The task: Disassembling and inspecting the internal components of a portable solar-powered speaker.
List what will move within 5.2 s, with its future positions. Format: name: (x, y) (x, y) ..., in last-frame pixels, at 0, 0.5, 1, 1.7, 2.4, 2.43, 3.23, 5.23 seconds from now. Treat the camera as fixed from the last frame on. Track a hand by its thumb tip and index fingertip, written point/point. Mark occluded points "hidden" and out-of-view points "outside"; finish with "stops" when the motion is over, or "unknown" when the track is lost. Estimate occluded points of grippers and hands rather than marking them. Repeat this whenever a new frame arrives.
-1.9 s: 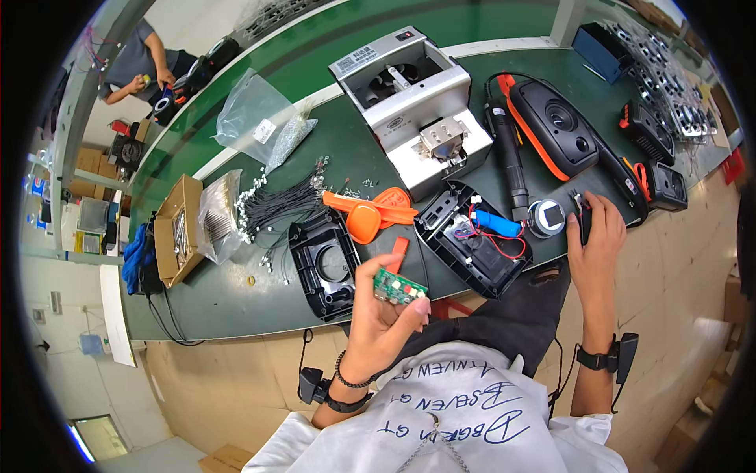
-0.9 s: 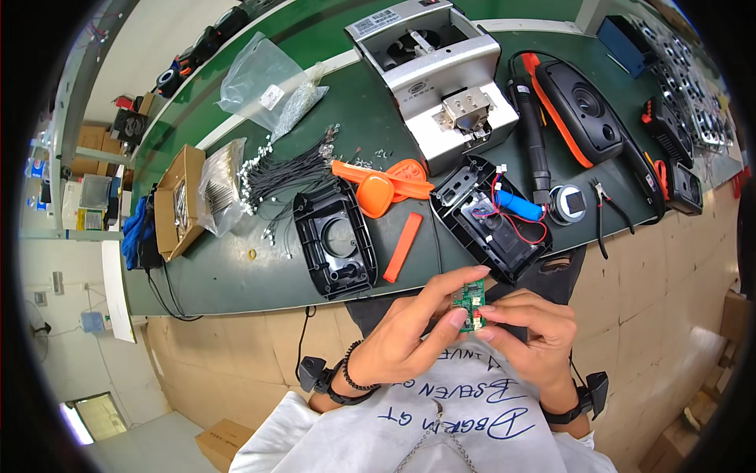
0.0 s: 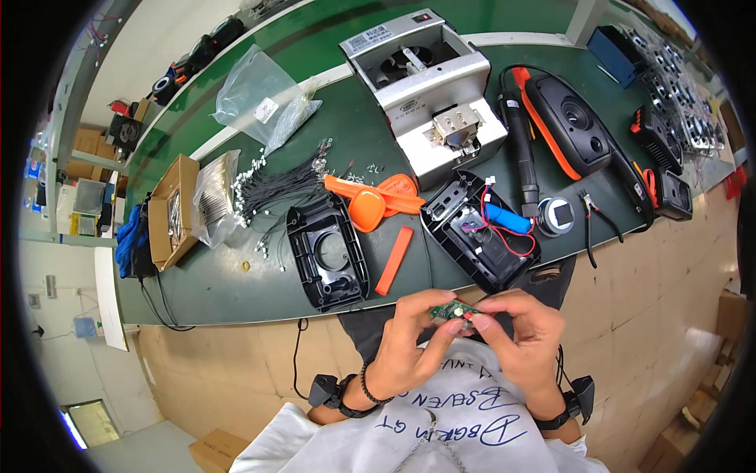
small green circuit board: (455, 312) (446, 314) (429, 318) (389, 300) (411, 303) (413, 301) (418, 295) (258, 286)
blue battery wired to a small speaker driver: (507, 219) (507, 219) (507, 219) (507, 219) (507, 219) (507, 219) (507, 219) (534, 197)
left hand: (457, 326)/(444, 294) (443, 327)/(429, 297) (425, 334)/(419, 296) (387, 317)/(361, 288) (415, 313)/(393, 286) (416, 312)/(394, 284) (419, 304)/(407, 273) (491, 299)/(495, 269)
right hand: (477, 321)/(484, 303) (461, 327)/(470, 308) (445, 330)/(458, 315) (398, 328)/(396, 301) (419, 323)/(426, 308) (421, 322)/(427, 306) (430, 312)/(434, 291) (547, 216)/(552, 193)

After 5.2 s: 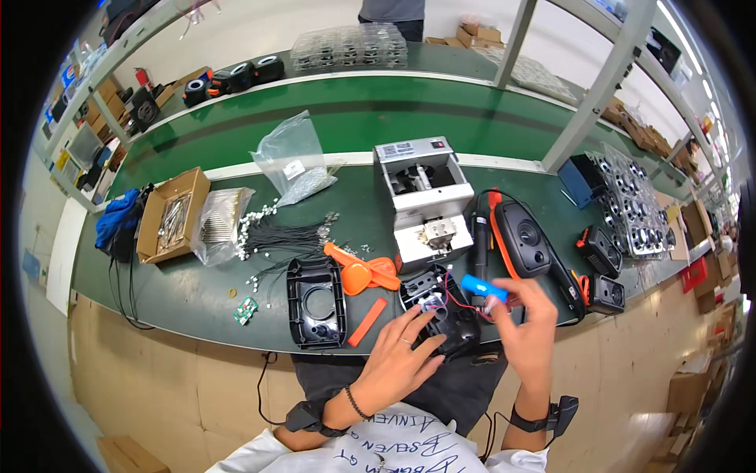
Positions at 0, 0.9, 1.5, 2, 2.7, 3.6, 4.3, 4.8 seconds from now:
blue battery wired to a small speaker driver: (484, 289) (576, 226) (623, 215) (698, 265) hidden hidden hidden hidden
left hand: (440, 361)/(446, 338) (435, 360)/(440, 342) (485, 327)/(483, 285) (495, 373)/(507, 350) (594, 423)/(591, 422) (717, 207)/(716, 207) unknown
right hand: (492, 303)/(498, 287) (592, 238)/(597, 227) (646, 229)/(644, 217) (716, 281)/(715, 265) unknown

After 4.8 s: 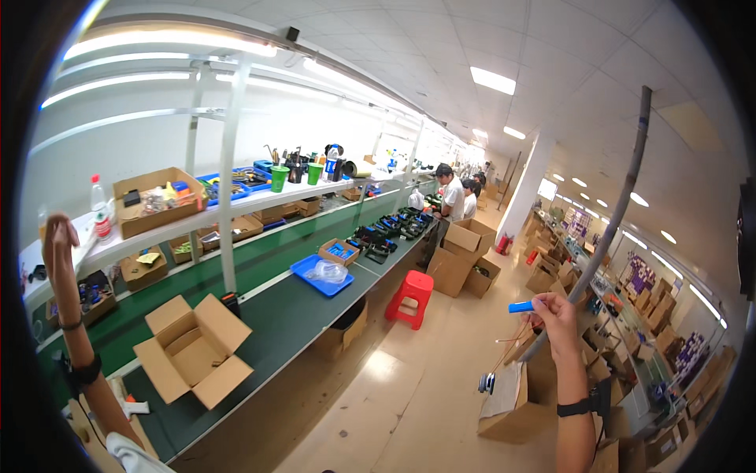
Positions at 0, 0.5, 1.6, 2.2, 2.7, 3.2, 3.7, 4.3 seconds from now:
blue battery wired to a small speaker driver: (523, 307) (509, 223) (479, 190) (464, 194) (448, 192) (434, 198) (431, 199) (440, 224)
right hand: (538, 297)/(536, 296) (517, 228)/(516, 230) (480, 193)/(479, 195) (461, 198)/(460, 199) (446, 197)/(445, 197) (433, 201)/(433, 202) (430, 204)/(430, 206) (434, 232)/(434, 236)

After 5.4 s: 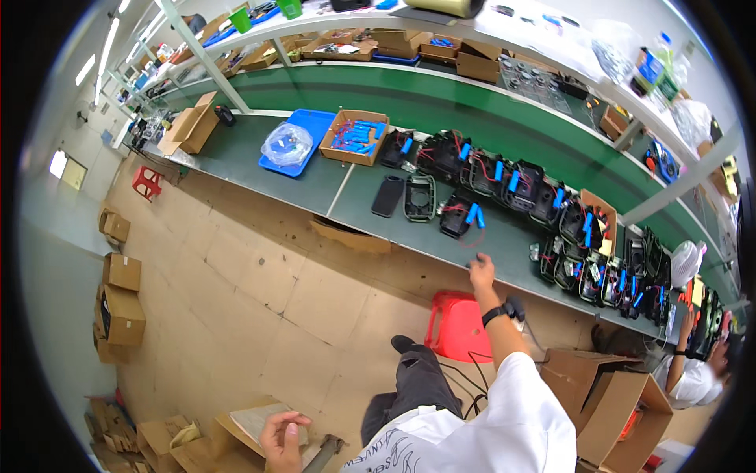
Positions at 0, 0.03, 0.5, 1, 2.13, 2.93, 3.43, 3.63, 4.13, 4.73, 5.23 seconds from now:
left hand: (293, 421)/(298, 413) (283, 417)/(288, 409) (177, 344)/(182, 337) (130, 287)/(132, 284) unknown
right hand: (472, 261)/(476, 255) (464, 266)/(469, 260) (348, 307)/(357, 309) (259, 270)/(266, 272) (102, 135)/(103, 135) (101, 140)/(101, 139) (104, 135)/(105, 133) (108, 139)/(109, 137) (119, 150)/(120, 151) (128, 160)/(130, 161) (121, 165)/(125, 160)

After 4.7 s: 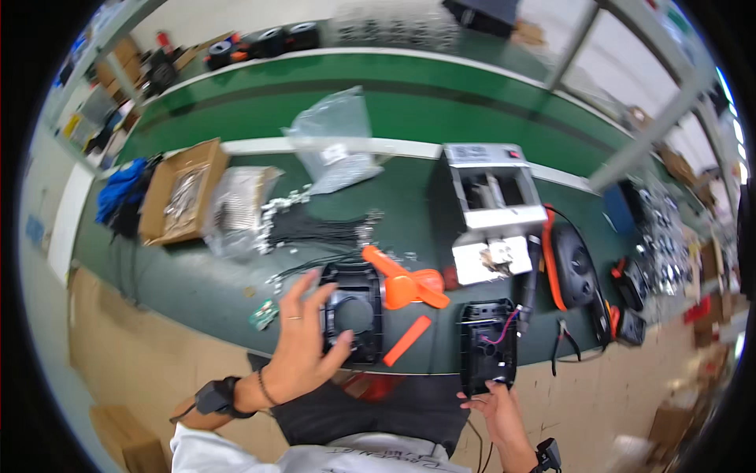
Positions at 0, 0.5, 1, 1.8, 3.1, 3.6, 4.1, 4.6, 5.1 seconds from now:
black speaker shell with round opening: (351, 312) (352, 296) (331, 282) (288, 202) (281, 210) (306, 221) (302, 220) (304, 226) (306, 227)
black speaker shell with purple wires: (488, 345) (489, 406) (530, 350) (374, 183) (376, 203) (347, 210) (342, 212) stops
left hand: (340, 334)/(329, 284) (328, 292)/(321, 254) (303, 284)/(335, 267) (268, 221)/(269, 168) (274, 229)/(265, 173) (315, 250)/(290, 177) (316, 245)/(286, 175) (319, 246)/(287, 174) (321, 250)/(291, 177)
right hand: (486, 382)/(480, 373) (458, 437)/(492, 400) (541, 395)/(519, 326) (371, 224)/(407, 173) (384, 246)/(408, 189) (347, 263)/(386, 199) (342, 266)/(377, 202) (337, 266)/(372, 204) (333, 266)/(369, 206)

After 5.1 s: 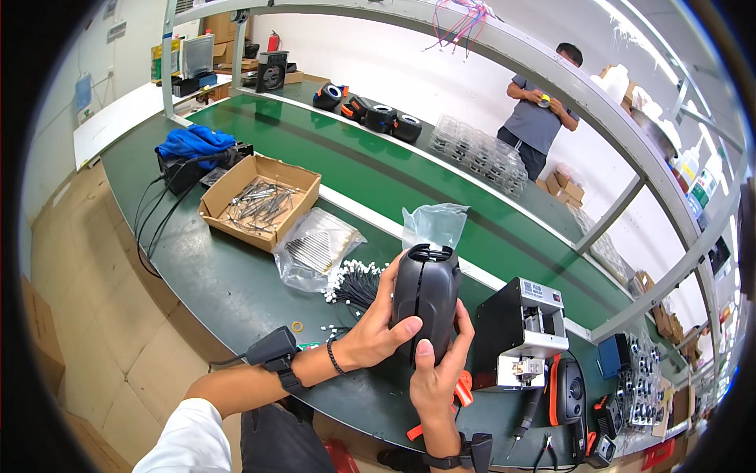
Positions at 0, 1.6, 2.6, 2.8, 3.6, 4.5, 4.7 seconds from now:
black speaker shell with round opening: (410, 300) (193, 241) (181, 245) stops
black speaker shell with purple wires: (441, 303) (208, 232) (194, 257) stops
black and orange portable speaker: (566, 390) (566, 390) (566, 390) (566, 390) (566, 390) (572, 381) (580, 404)
short orange plastic strip: (416, 432) (416, 432) (416, 432) (416, 432) (436, 396) (444, 402) (441, 403)
left hand: (422, 323)/(405, 253) (211, 262)/(196, 203) (347, 421)/(351, 392) (406, 439)/(416, 411) (424, 406)/(435, 396) (411, 433)/(424, 409) (409, 434)/(420, 406)
right hand: (422, 340)/(457, 305) (432, 339)/(431, 299) (511, 471)/(505, 442) outside outside (559, 400)/(592, 384) (573, 424)/(605, 403)

